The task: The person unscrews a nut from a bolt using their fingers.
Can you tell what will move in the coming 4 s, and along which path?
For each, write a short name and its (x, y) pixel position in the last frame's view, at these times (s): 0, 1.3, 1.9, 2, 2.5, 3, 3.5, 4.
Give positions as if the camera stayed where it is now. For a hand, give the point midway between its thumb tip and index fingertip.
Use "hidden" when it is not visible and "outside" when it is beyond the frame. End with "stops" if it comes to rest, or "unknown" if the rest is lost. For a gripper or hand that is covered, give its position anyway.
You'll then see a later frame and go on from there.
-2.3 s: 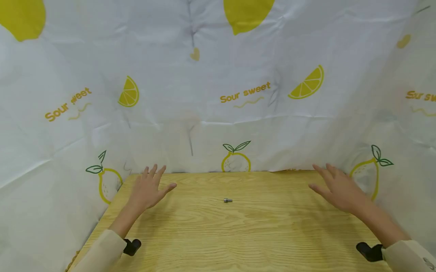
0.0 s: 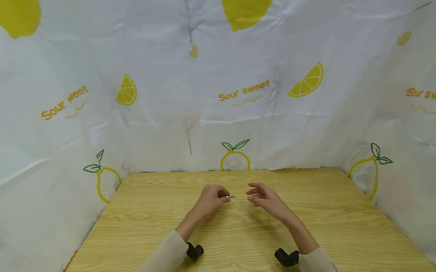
small silver bolt: (230, 197) (233, 193) (238, 190) stops
small silver nut: (228, 197) (235, 193) (236, 190) stops
left hand: (235, 199) (240, 194) stops
right hand: (254, 191) (238, 196) (239, 193) (239, 193) (240, 190) stops

